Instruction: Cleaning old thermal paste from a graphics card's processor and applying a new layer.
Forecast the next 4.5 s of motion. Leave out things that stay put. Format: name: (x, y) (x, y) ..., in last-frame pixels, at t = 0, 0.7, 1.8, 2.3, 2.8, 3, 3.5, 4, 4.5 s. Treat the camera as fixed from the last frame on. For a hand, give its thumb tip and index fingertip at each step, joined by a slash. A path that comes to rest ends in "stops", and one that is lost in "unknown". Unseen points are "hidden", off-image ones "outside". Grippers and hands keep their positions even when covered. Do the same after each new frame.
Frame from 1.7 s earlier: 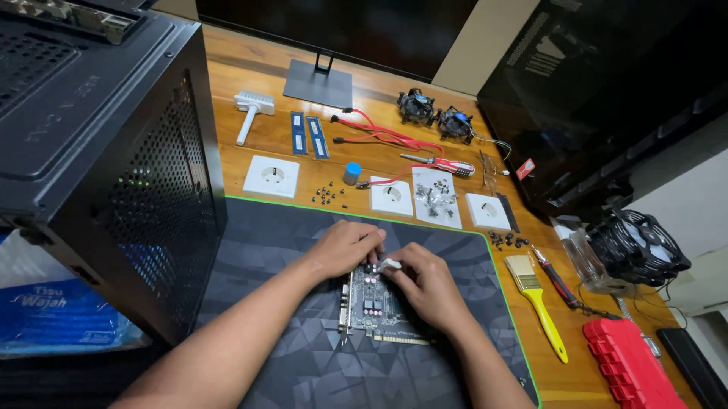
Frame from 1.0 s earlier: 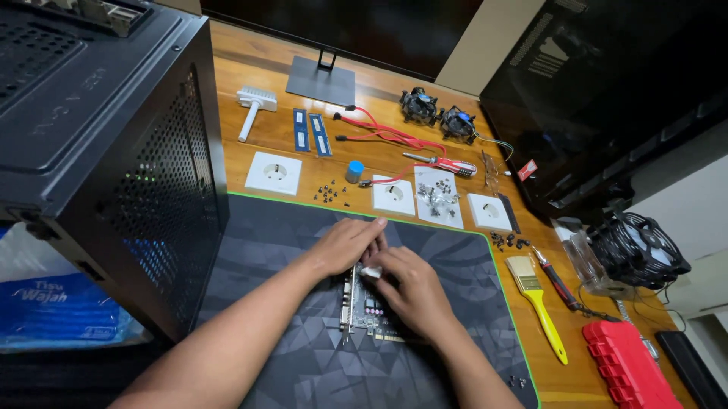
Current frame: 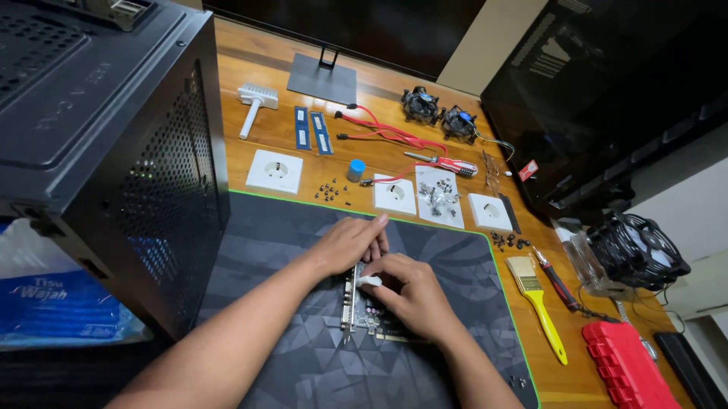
white tissue wad: (370, 281) (368, 286) (367, 294) (372, 288) (366, 292) (365, 296) (364, 301) (383, 269) (370, 284)
right hand: (365, 285)/(363, 279) (366, 288)/(366, 289) (368, 295)/(361, 295) (368, 292)/(367, 292) (363, 295)/(362, 292) (359, 300)/(360, 301) (363, 304)/(362, 306) (381, 272)/(378, 272) (367, 287)/(367, 290)

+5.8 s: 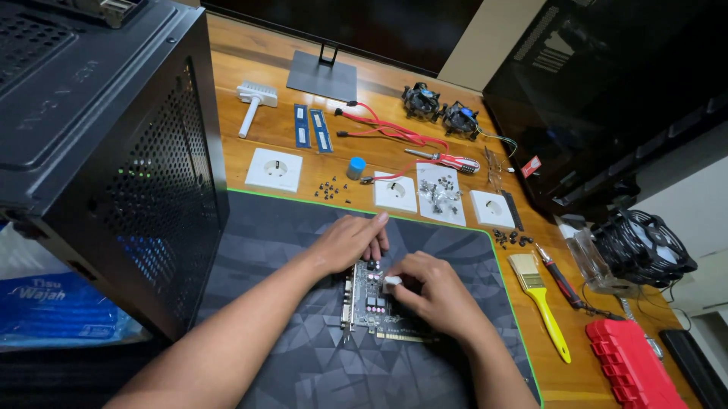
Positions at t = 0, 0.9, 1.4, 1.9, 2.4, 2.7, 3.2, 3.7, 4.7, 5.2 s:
white tissue wad: (392, 281) (396, 273) (418, 269) (411, 276) (424, 278) (430, 273) (421, 262) (413, 265) (424, 262) (424, 266)
right hand: (390, 284)/(389, 285) (399, 278)/(393, 269) (419, 277)/(417, 270) (410, 282)/(410, 277) (423, 286)/(425, 281) (433, 281)/(430, 276) (424, 269)/(423, 266) (414, 273)/(416, 270) (425, 267)/(425, 261) (425, 272)/(427, 265)

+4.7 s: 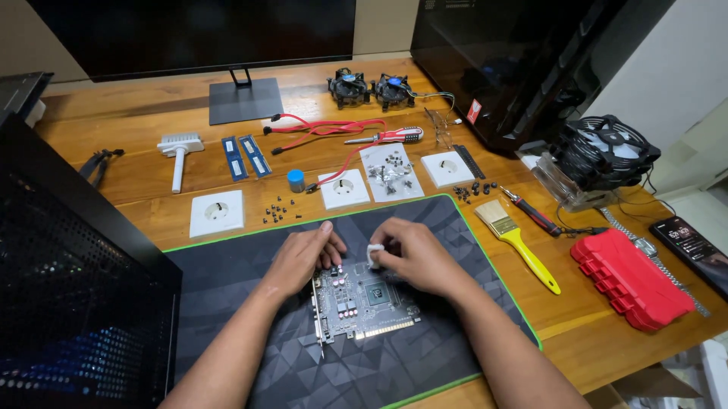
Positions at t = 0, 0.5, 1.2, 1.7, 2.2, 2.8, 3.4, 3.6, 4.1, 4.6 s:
white tissue wad: (374, 251) (375, 256) (371, 274) (371, 278) (372, 278) (369, 281) (378, 263) (366, 272) (383, 277) (397, 289)
right hand: (377, 256)/(376, 250) (378, 261)/(378, 253) (373, 275)/(378, 272) (374, 276)/(377, 278) (377, 275)/(379, 278) (374, 279)/(375, 280) (383, 263)/(381, 265) (372, 270)/(372, 272) (389, 276)/(390, 277) (394, 291)/(395, 292)

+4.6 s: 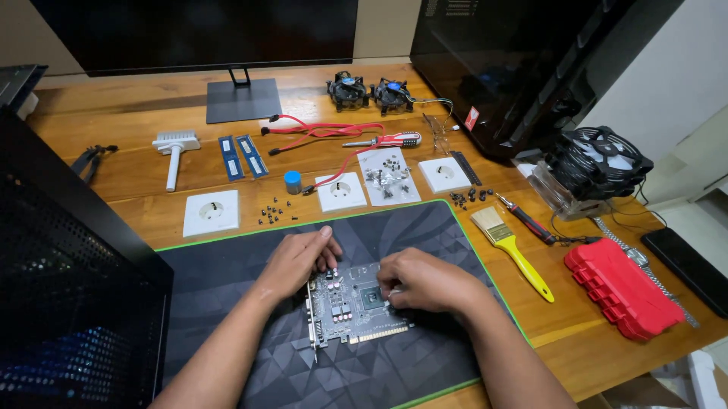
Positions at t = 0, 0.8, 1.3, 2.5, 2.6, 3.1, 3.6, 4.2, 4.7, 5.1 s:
white tissue wad: (394, 294) (393, 294) (364, 283) (379, 289) (380, 289) (389, 302) (373, 312) (360, 288) (357, 294) (356, 304)
right hand: (390, 296)/(390, 297) (389, 300)/(391, 297) (369, 282)/(369, 282) (383, 287)/(384, 289) (385, 288)/(385, 289) (386, 307)/(388, 306) (370, 318)/(369, 316) (360, 292)/(363, 292) (360, 297)/(352, 294) (358, 309)/(344, 301)

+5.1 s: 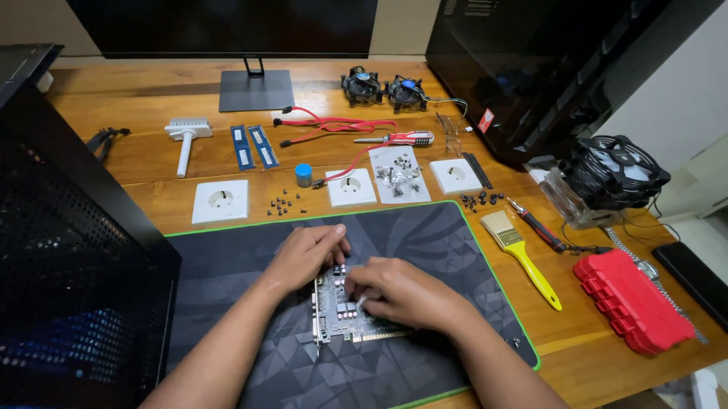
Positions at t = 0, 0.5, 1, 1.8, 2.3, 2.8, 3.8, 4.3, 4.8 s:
white tissue wad: (363, 300) (364, 308) (354, 320) (381, 319) (396, 307) (384, 306) (402, 306) (390, 277) (390, 274)
left hand: (342, 227)/(346, 255) (342, 228)/(345, 255) (342, 229)/(345, 255) (344, 230)/(344, 256) (344, 230)/(347, 256) (344, 230)/(344, 256) (346, 234)/(346, 255) (349, 233)/(348, 242) (396, 281)/(389, 272)
right hand: (364, 305)/(351, 297) (373, 314)/(357, 308) (364, 323)/(359, 322) (392, 320)/(385, 321) (395, 308)/(393, 309) (392, 309)/(384, 307) (399, 310)/(398, 307) (386, 282)/(389, 273) (388, 271)/(397, 260)

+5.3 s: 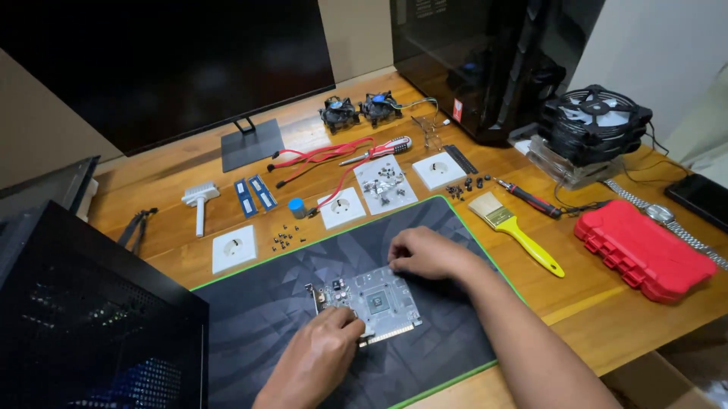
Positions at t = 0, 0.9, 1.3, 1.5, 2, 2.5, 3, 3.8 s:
white tissue wad: (365, 328) (403, 296) (417, 292) (408, 294) (415, 304) (409, 282) (393, 281) (395, 278)
left hand: (354, 340)/(351, 342) (388, 306)/(388, 312) (400, 295)/(406, 297) (395, 294)/(402, 298) (400, 302)/(410, 304) (397, 281)/(400, 290) (377, 280)/(388, 285) (394, 269)/(387, 276)
right hand: (395, 267)/(395, 267) (399, 259)/(401, 268) (404, 262)/(405, 269) (406, 261)/(405, 269) (407, 263)/(403, 269) (406, 258)/(405, 268) (400, 261)/(402, 268) (406, 278)/(406, 272)

